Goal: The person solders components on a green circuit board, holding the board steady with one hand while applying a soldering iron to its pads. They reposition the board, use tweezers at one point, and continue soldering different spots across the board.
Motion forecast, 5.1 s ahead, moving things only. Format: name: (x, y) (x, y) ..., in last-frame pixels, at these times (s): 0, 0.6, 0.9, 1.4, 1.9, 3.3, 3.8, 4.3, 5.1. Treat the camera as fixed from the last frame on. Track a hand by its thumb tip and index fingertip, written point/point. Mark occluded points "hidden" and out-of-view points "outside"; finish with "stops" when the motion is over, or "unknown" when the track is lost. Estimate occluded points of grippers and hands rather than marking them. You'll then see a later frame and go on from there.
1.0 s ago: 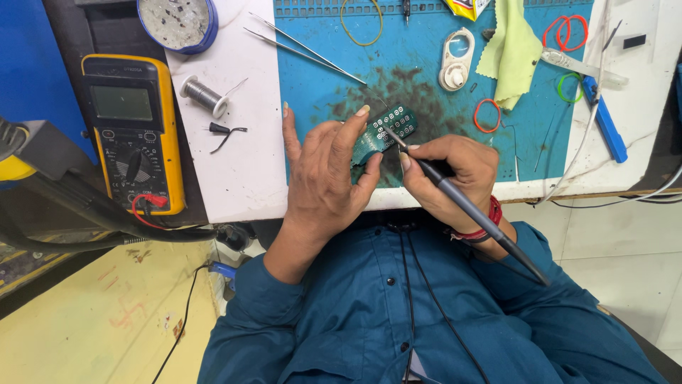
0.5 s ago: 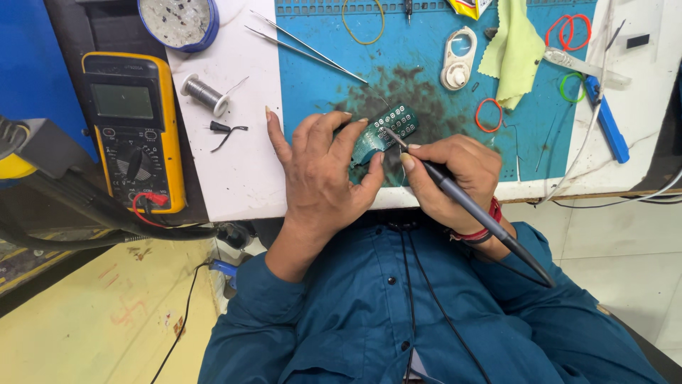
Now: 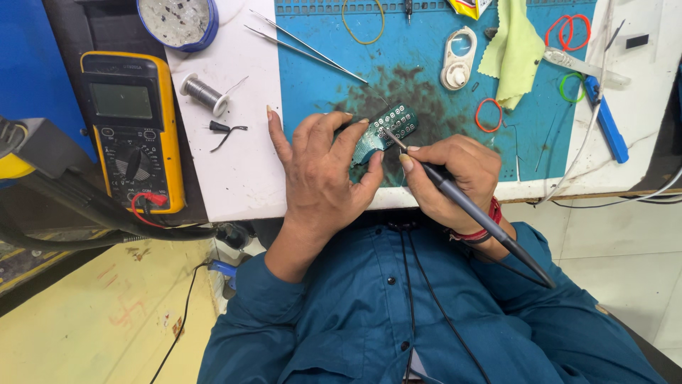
grey soldering iron: (460, 198) (458, 197) (460, 196) (459, 195) (468, 190) (465, 182) (460, 189) stops
spool of solder wire: (204, 95) (204, 95) (204, 95) (204, 95) (204, 95) (335, 127) (341, 134) stops
left hand: (379, 158)/(363, 124) (380, 156)/(364, 125) (379, 158)/(362, 125) (380, 158)/(362, 125) (378, 155)/(363, 118) (358, 143)/(358, 126) stops
right hand: (404, 159)/(416, 151) (401, 161)/(413, 151) (400, 161)/(412, 151) (404, 156)/(414, 150) (412, 151)/(421, 143) (411, 143)/(419, 135) (407, 151)/(416, 144) stops

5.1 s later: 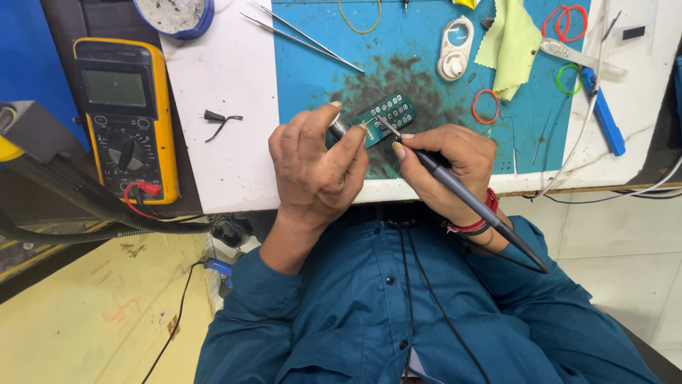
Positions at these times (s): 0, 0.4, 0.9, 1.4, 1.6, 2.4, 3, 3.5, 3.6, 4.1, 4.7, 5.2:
spool of solder wire: (341, 130) (341, 130) (341, 130) (342, 130) (342, 130) (333, 123) (295, 97) stops
left hand: (359, 140)/(361, 125) (359, 140)/(360, 125) (360, 140)/(360, 125) (360, 140)/(361, 124) (362, 140)/(361, 125) (356, 136)/(354, 116) (371, 148)/(358, 111) stops

